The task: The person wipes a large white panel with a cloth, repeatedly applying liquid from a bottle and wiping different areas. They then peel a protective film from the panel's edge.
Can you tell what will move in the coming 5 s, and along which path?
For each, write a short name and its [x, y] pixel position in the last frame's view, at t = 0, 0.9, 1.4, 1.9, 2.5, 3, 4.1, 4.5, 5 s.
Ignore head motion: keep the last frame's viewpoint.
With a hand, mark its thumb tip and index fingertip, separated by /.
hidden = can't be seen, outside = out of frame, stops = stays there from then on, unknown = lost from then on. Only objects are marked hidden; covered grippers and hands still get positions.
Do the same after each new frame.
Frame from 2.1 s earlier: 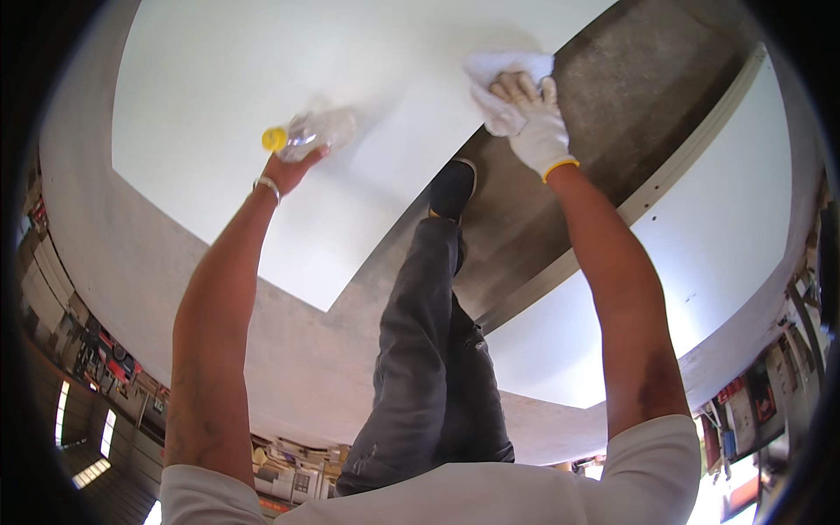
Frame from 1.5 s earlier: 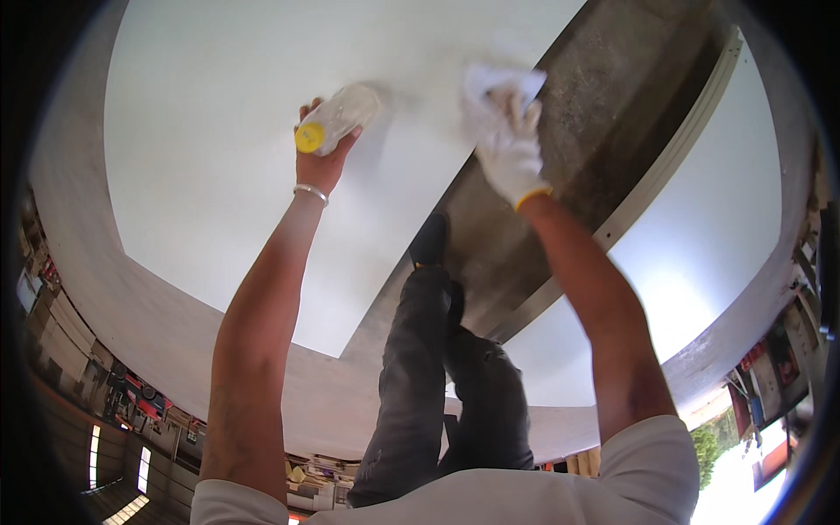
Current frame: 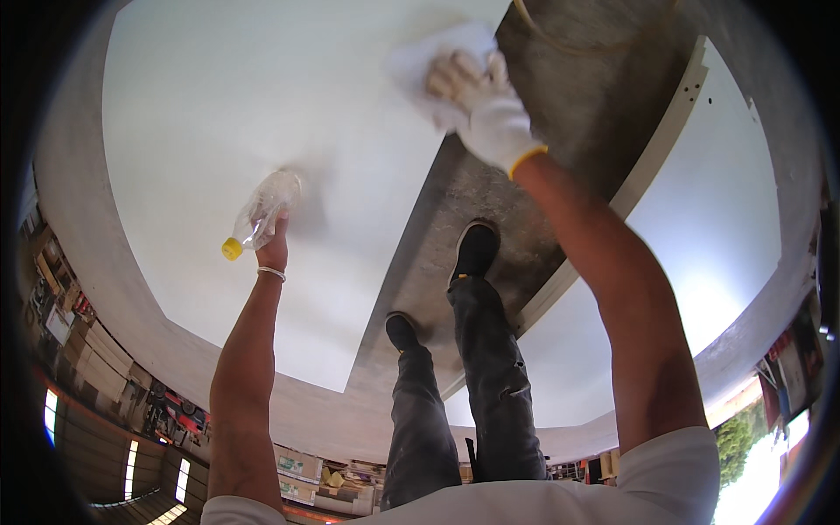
clear plastic bottle with yellow cap: [266, 210] [274, 208] [278, 201] [280, 192] [277, 297] [298, 275] hidden hidden hidden
white wiping cloth: [440, 68] outside [372, 288] [585, 27] [420, 215] [409, 140] hidden hidden hidden
left hand: [283, 211]/[268, 199] [295, 209]/[282, 196] [303, 201]/[288, 188] [303, 193]/[292, 182] [291, 294]/[283, 283] [314, 278]/[306, 265] unknown
right hand: [439, 118]/[418, 93] [557, 2]/[557, 2] [390, 298]/[366, 286] [540, 45]/[561, 20] [445, 234]/[430, 223] [437, 158]/[420, 139] unknown

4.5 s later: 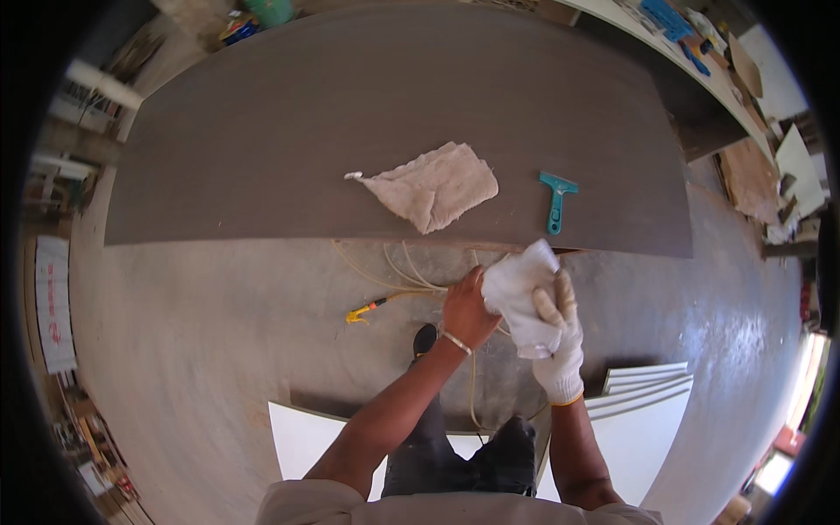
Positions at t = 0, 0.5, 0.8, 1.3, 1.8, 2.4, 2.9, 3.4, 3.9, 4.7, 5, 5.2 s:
clear plastic bottle with yellow cap: [503, 349] [519, 209] [533, 215] [556, 226] [556, 226] [556, 226] hidden hidden hidden hidden hidden hidden
white wiping cloth: [522, 294] [552, 187] [564, 195] [564, 195] [564, 195] hidden hidden hidden hidden hidden hidden hidden
small white blade tool: [353, 175] [353, 175] [350, 176] [427, 353] [442, 436] [458, 439] [450, 432] [472, 450] [483, 443] stops
left hand: [504, 311]/[493, 276] [516, 231]/[516, 195] [344, 183]/[350, 166] [416, 349]/[415, 343] [432, 423]/[427, 419] [472, 405]/[481, 409] [458, 384]/[460, 380] [466, 401]/[467, 400] [474, 435]/[478, 438] [474, 441]/[476, 444] stops
right hand: [531, 319]/[550, 282] [552, 225]/[552, 183] [585, 268]/[598, 214] [455, 395]/[464, 379] [436, 437]/[443, 433] [453, 435]/[454, 433] [448, 430]/[445, 427] [470, 447]/[472, 446] [480, 448]/[483, 446] stops

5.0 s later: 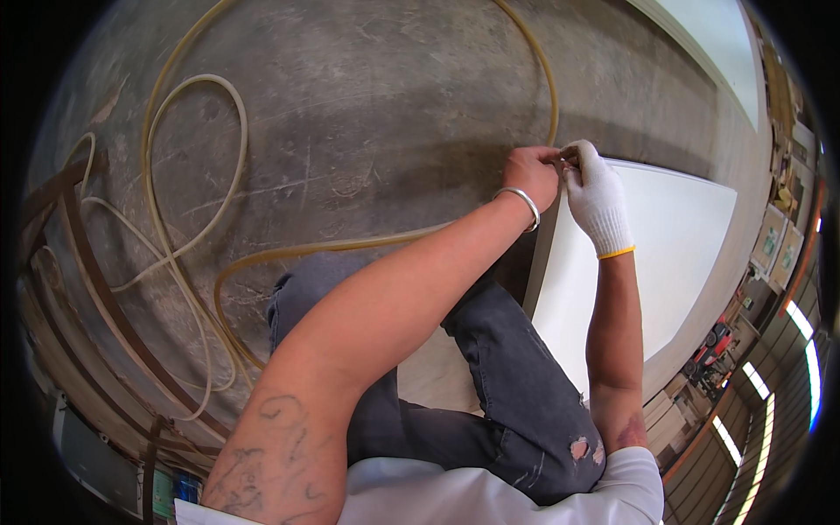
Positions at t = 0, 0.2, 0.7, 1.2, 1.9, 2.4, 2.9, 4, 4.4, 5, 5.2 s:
left hand: [554, 166]/[560, 155] [556, 164]/[563, 154] [549, 165]/[557, 150] [536, 166]/[548, 150] [539, 168]/[549, 152] [543, 171]/[551, 154] [542, 171]/[553, 154] [546, 168]/[553, 153] [548, 155]/[548, 155] stops
right hand: [565, 162]/[569, 156] [564, 160]/[570, 155] [589, 153]/[590, 142] [573, 166]/[570, 153] [582, 150]/[579, 138] [570, 165]/[567, 153] [581, 152]/[579, 143] [581, 168]/[576, 156] [589, 164]/[584, 154] stops

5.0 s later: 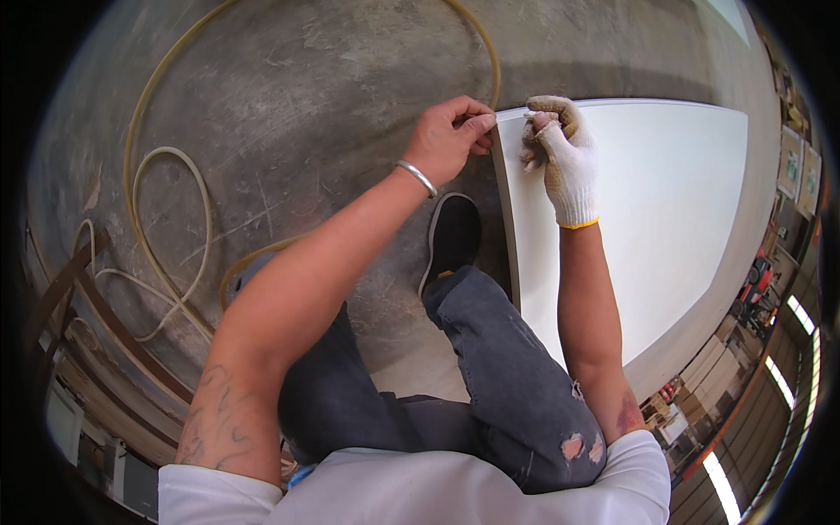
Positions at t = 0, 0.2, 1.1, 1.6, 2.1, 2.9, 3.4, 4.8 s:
small white blade tool: [530, 114] [530, 115] [534, 113] [536, 114] [519, 119] [509, 130] [519, 125] [529, 127]
left hand: [492, 117]/[495, 119] [491, 117]/[494, 118] [498, 117]/[503, 117] [502, 116]/[508, 115] [507, 116]/[515, 111] [507, 120]/[515, 112] [507, 120]/[516, 112] [498, 124]/[499, 120]
right hand: [541, 113]/[532, 104] [541, 112]/[532, 103] [543, 112]/[534, 104] [545, 110]/[535, 103] [521, 136]/[525, 119] [510, 138]/[513, 126] [520, 137]/[528, 123] [528, 133]/[535, 122]

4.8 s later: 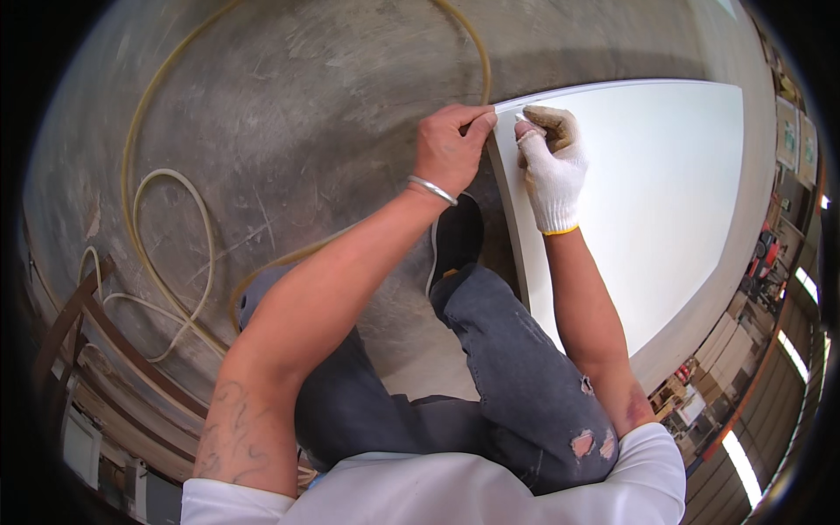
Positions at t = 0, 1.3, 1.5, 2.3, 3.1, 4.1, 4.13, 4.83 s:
left hand: [490, 118]/[491, 114] [481, 132]/[472, 111] [480, 126]/[473, 109] [470, 123]/[471, 118] [473, 120]/[474, 118] [453, 110]/[453, 110] [455, 109]/[455, 110] [477, 115]/[474, 112]

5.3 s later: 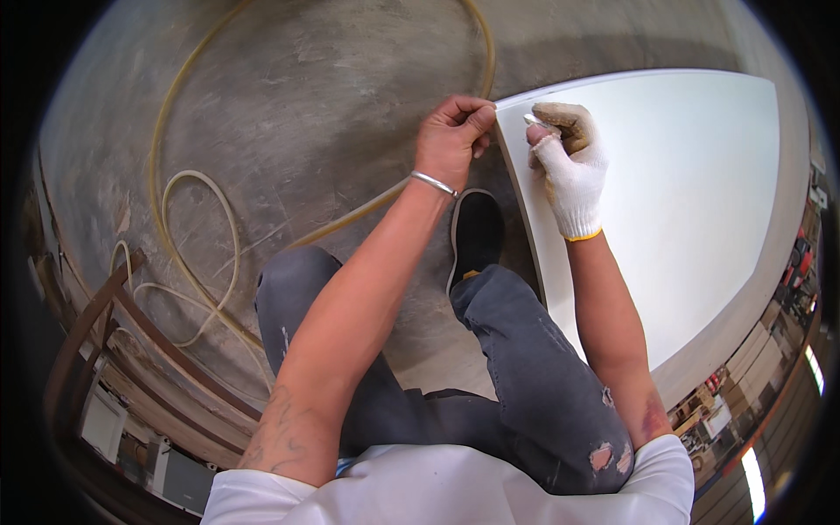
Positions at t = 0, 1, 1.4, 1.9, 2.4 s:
left hand: [490, 109]/[490, 108] [485, 113]/[484, 116] [481, 126]/[477, 125] [487, 108]/[488, 109] [498, 113]/[493, 118]

